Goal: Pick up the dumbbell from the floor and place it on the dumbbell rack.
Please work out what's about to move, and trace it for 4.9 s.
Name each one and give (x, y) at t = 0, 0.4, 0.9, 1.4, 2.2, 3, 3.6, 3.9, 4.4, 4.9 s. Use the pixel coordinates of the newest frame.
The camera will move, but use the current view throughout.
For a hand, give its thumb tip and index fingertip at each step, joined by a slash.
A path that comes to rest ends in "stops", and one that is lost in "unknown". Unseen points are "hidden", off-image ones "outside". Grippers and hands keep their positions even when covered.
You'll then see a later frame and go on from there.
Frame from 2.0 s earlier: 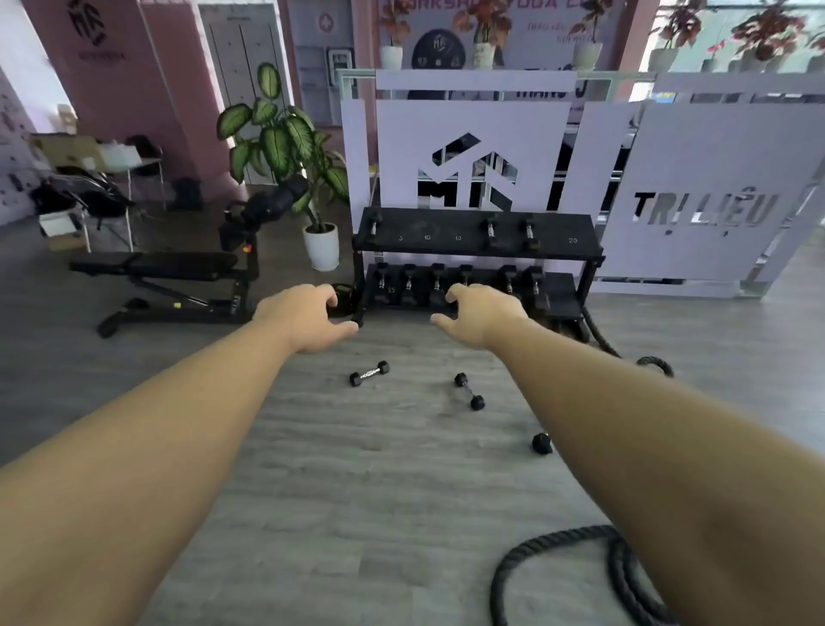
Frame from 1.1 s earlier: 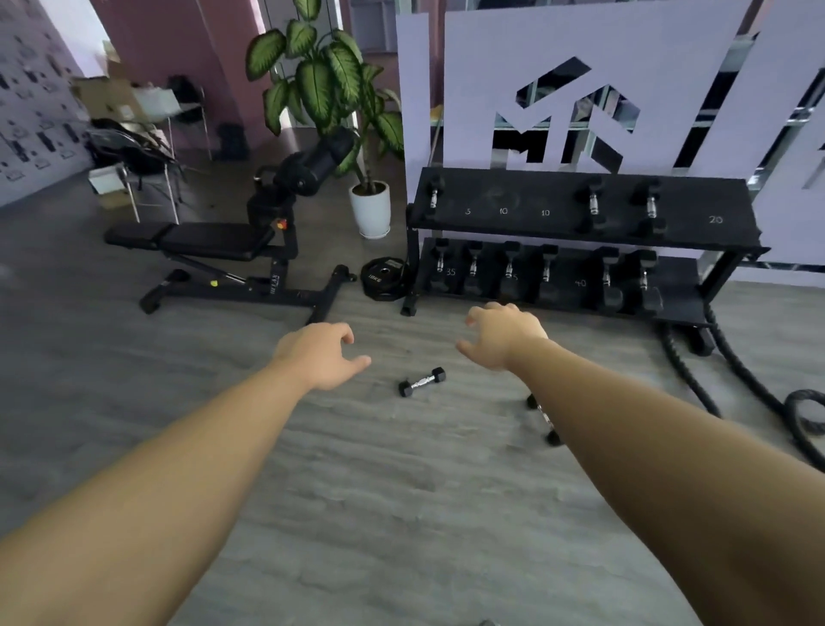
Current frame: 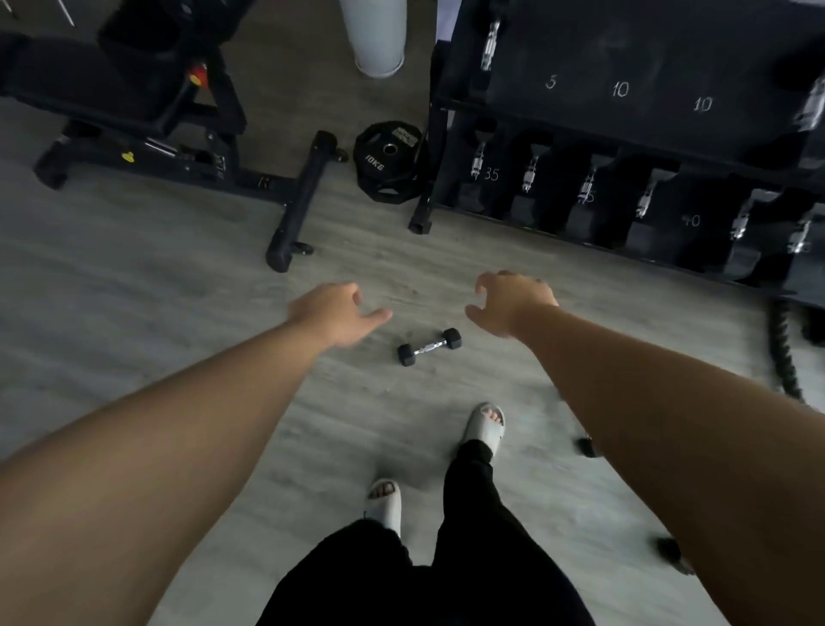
small black hex dumbbell: (429, 346) (429, 346) (427, 347) (430, 353) (462, 166) (575, 44) (548, 85) (544, 95) stops
left hand: (395, 307)/(357, 303) (418, 287)/(391, 300) (410, 327)/(396, 338) (412, 338)/(402, 347) (448, 118)/(437, 93) outside (570, 22)/(588, 0) (561, 41)/(574, 23) outside (818, 40)/(817, 40)
right hand: (469, 306)/(478, 287) (454, 293)/(461, 284) (436, 329)/(443, 324) (440, 331)/(446, 331) (491, 162)/(499, 169) (589, 45)/(597, 62) (560, 77)/(568, 95) (566, 79)/(574, 87) (640, 30)/(656, 42) outside

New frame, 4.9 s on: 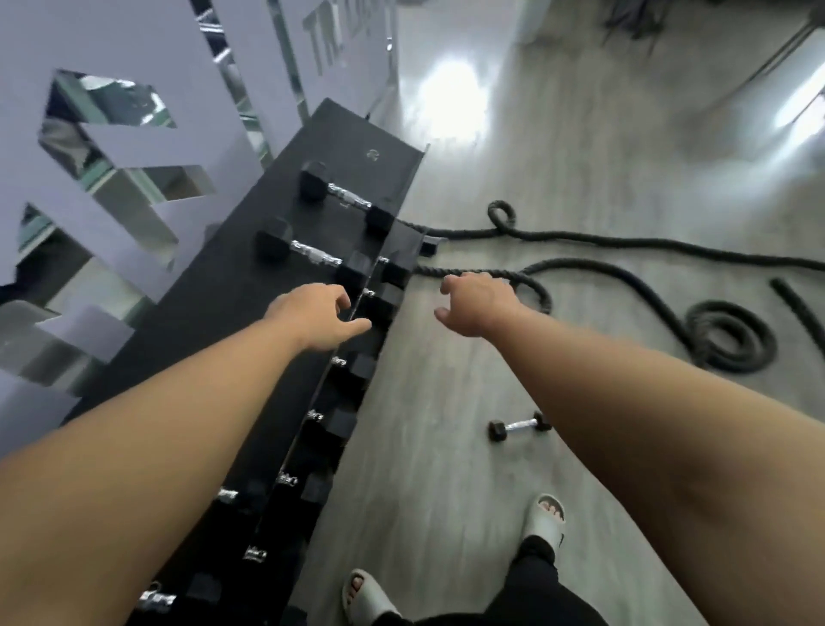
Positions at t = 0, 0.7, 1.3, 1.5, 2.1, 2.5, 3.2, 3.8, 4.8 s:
small black hex dumbbell: (520, 426) (520, 426) (520, 426) (520, 426) (518, 425) (509, 402) (455, 287) (307, 318) (246, 401)
left hand: (381, 321)/(359, 308) (584, 323)/(548, 317) (536, 382)/(515, 381) (520, 397)/(502, 397) (507, 429)/(491, 423) (498, 398)/(488, 388) (443, 269)/(415, 246) (284, 300)/(250, 260) (215, 389)/(196, 366)
right hand: (446, 307)/(455, 291) (630, 328)/(629, 321) (569, 381)/(573, 378) (549, 398)/(554, 396) (532, 416)/(537, 414) (529, 400)/(532, 401) (471, 299)/(476, 303) (330, 330)/(342, 334) (277, 399)/(288, 390)

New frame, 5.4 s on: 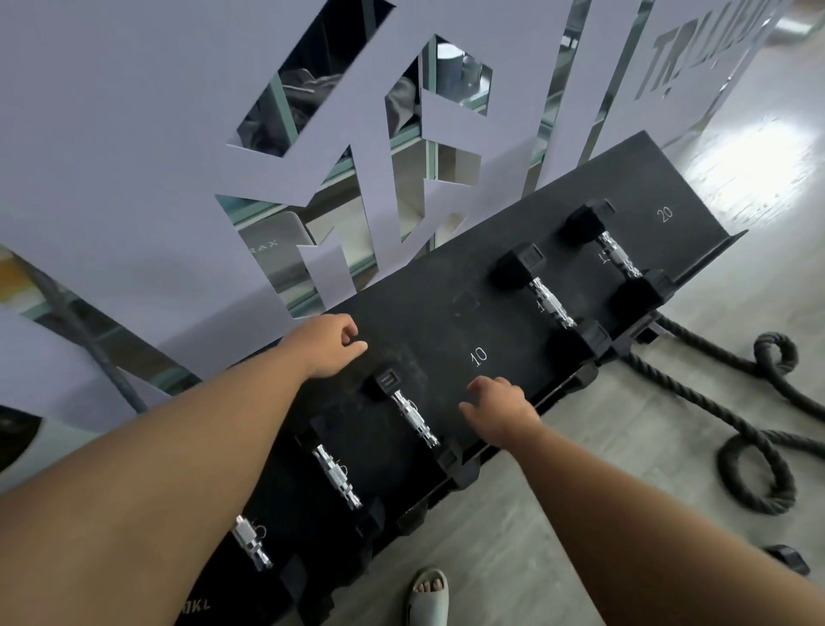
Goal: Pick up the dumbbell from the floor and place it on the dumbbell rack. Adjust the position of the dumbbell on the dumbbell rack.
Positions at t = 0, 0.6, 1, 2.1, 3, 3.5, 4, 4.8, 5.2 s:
medium black hex dumbbell: (251, 542) (251, 542) (251, 542) (242, 533) (289, 437) (450, 355) (488, 356) stops
left hand: (365, 343)/(353, 334) (292, 456)/(262, 451) (242, 605)/(213, 566) (222, 511)/(229, 449) (263, 414)/(270, 346) (432, 336)/(428, 289) (471, 332)/(469, 297) (358, 385)/(360, 354) (336, 417)/(337, 384)
right hand: (464, 404)/(472, 391) (492, 400)/(493, 373) (447, 508)/(453, 470) (257, 564)/(303, 554) (309, 468)/(355, 454) (470, 382)/(493, 381) (519, 388)/(538, 382) (442, 445)/(457, 436) (413, 470)/(434, 461)

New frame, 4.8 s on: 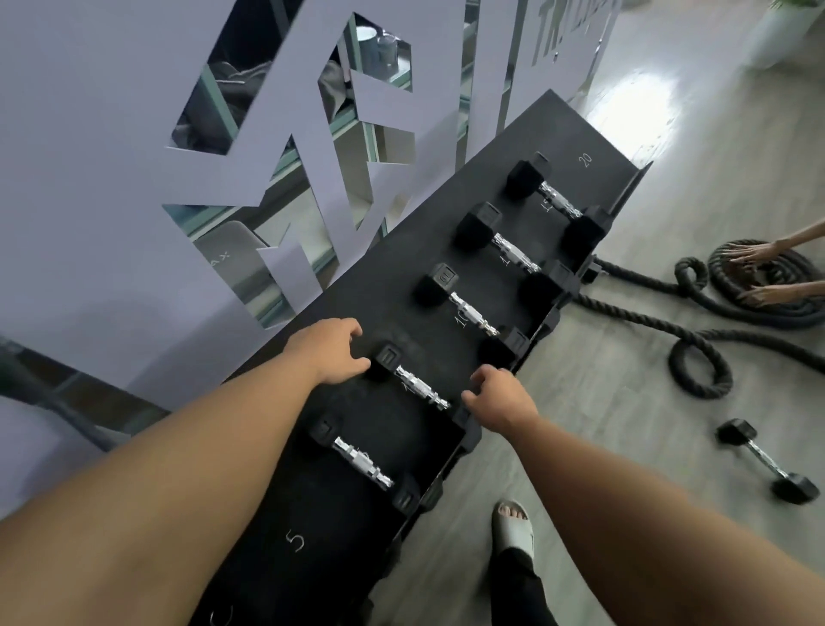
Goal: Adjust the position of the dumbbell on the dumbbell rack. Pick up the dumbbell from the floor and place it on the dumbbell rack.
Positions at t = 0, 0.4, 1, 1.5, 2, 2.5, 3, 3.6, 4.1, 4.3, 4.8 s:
small black hex dumbbell: (421, 387) (421, 387) (423, 388) (415, 391) (335, 435) (271, 543) (289, 550) (277, 563) hidden hidden hidden
left hand: (369, 362)/(360, 334) (351, 402)/(341, 372) (404, 368)/(393, 340) (393, 378)/(382, 344) (303, 421)/(299, 372) (245, 521)/(242, 468) (268, 524)/(260, 475) (250, 486)/(246, 454) (465, 302)/(446, 282) (730, 275)/(691, 253) outside
right hand: (461, 398)/(470, 388) (438, 432)/(452, 420) (450, 403)/(466, 398) (434, 406)/(455, 399) (351, 461)/(385, 449) (303, 566)/(341, 550) (325, 578)/(358, 563) (391, 513)/(405, 513) (676, 353)/(673, 331) outside unknown

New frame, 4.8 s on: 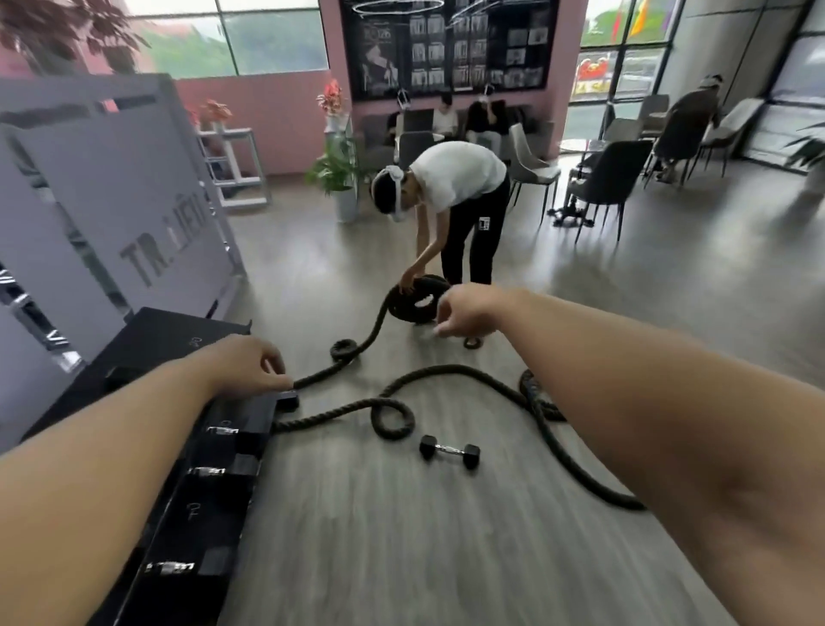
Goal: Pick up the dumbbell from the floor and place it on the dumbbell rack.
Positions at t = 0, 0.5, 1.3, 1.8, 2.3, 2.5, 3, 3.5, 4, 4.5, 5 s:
medium black hex dumbbell: (449, 450) (449, 450) (449, 450) (449, 450) (449, 450) (451, 451) (450, 459) (441, 380) (412, 297) (307, 331) (122, 487)
left hand: (303, 380)/(290, 379) (433, 342)/(420, 341) (429, 342)/(421, 343) (447, 353)/(438, 356) (443, 408)/(434, 409) (442, 432)/(430, 431) (438, 443)/(429, 437) (429, 360)/(419, 354) (400, 279)/(385, 271) (297, 306)/(269, 292) (82, 459)/(26, 443)
right hand: (437, 333)/(449, 331) (513, 340)/(521, 340) (477, 346)/(483, 348) (483, 358)/(487, 361) (468, 414)/(473, 416) (462, 435)/(475, 437) (462, 447)/(471, 449) (454, 373)/(463, 376) (428, 294)/(435, 295) (332, 324)/(339, 327) (150, 468)/(170, 467)

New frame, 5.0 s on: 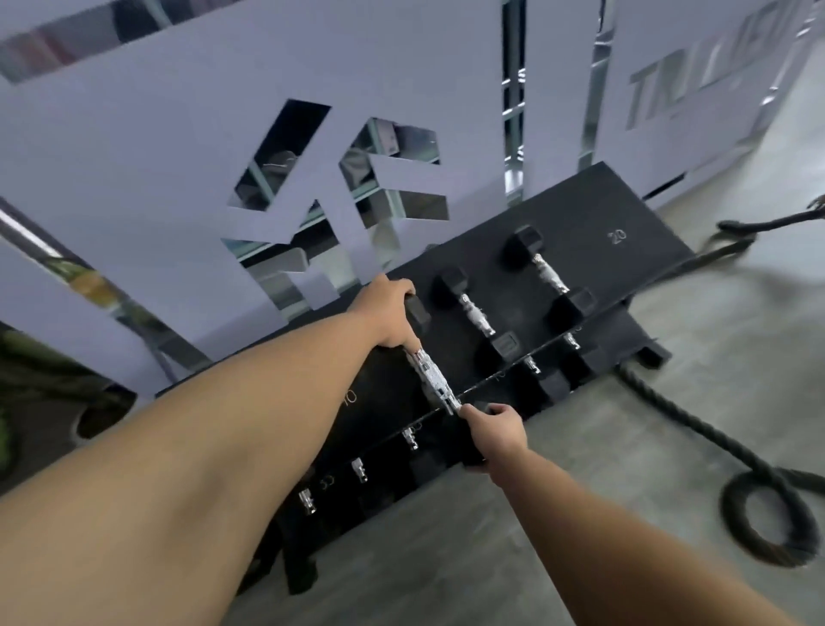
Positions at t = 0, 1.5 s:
medium black hex dumbbell: (436, 379) (343, 397)
left hand: (417, 350)/(405, 294) (324, 360)/(328, 341)
right hand: (452, 405)/(473, 405) (361, 404)/(380, 407)

